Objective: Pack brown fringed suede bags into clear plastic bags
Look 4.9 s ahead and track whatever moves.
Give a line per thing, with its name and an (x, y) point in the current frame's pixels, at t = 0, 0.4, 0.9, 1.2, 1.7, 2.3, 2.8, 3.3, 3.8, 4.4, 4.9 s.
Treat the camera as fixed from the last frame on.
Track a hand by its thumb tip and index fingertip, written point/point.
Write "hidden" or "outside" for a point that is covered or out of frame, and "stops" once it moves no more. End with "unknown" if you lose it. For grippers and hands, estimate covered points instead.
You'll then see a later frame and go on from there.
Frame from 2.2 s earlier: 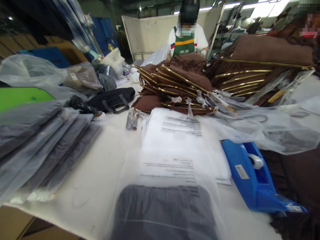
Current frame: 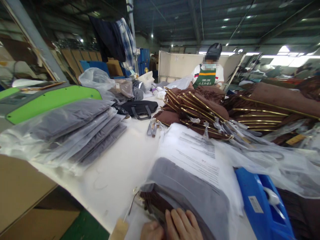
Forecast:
brown fringed suede bag: hidden (187, 183) (189, 182) (187, 180) (189, 175) (189, 171) (188, 170) (190, 169) stops
clear plastic bag with printed text: hidden (192, 172) (192, 171) (190, 170) (191, 166) (192, 164) (190, 164) (192, 162) stops

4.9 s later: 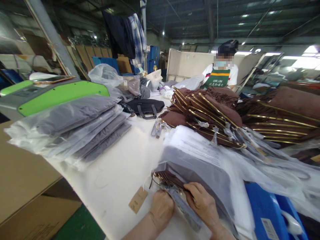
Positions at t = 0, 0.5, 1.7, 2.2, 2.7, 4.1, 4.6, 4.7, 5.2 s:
brown fringed suede bag: (194, 177) (195, 177) (193, 178) (193, 169) (193, 168) (193, 165) (191, 166) (192, 164) (194, 160)
left hand: (175, 199)/(176, 201) (181, 196)/(178, 192) unknown
right hand: (190, 190)/(184, 187) (190, 187)/(185, 184) (189, 195)/(181, 187) (188, 179)/(181, 169) (189, 182)/(180, 170) (187, 176)/(180, 162) (180, 168)/(179, 158) (176, 170)/(178, 160) (183, 163)/(188, 158)

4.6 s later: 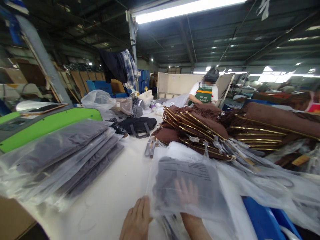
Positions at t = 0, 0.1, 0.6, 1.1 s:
brown fringed suede bag: (188, 187) (188, 185) (189, 180) hidden
left hand: (145, 214)/(151, 201) (168, 215)/(178, 202) (212, 213)/(210, 205) (176, 198)/(185, 189)
right hand: (177, 190)/(175, 179) (173, 194)/(174, 181) (179, 184)/(183, 178) unknown

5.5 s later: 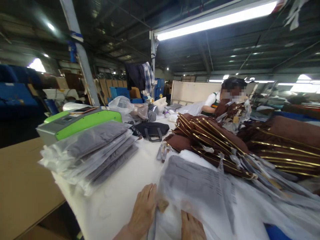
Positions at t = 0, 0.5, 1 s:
brown fringed suede bag: (198, 190) (193, 187) (189, 183)
clear plastic bag with printed text: (198, 199) (191, 189) (189, 191)
left hand: (152, 203)/(156, 187) (152, 194)/(156, 198) (152, 193)/(155, 198)

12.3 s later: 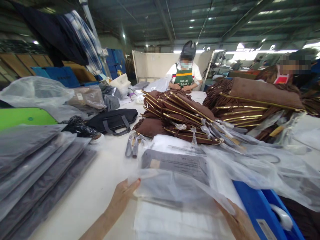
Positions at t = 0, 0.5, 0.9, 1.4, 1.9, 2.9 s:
right hand: (221, 208)/(213, 201) (223, 207)/(208, 191) (216, 199)/(208, 193) (210, 190)/(212, 200) (220, 190)/(218, 195) outside

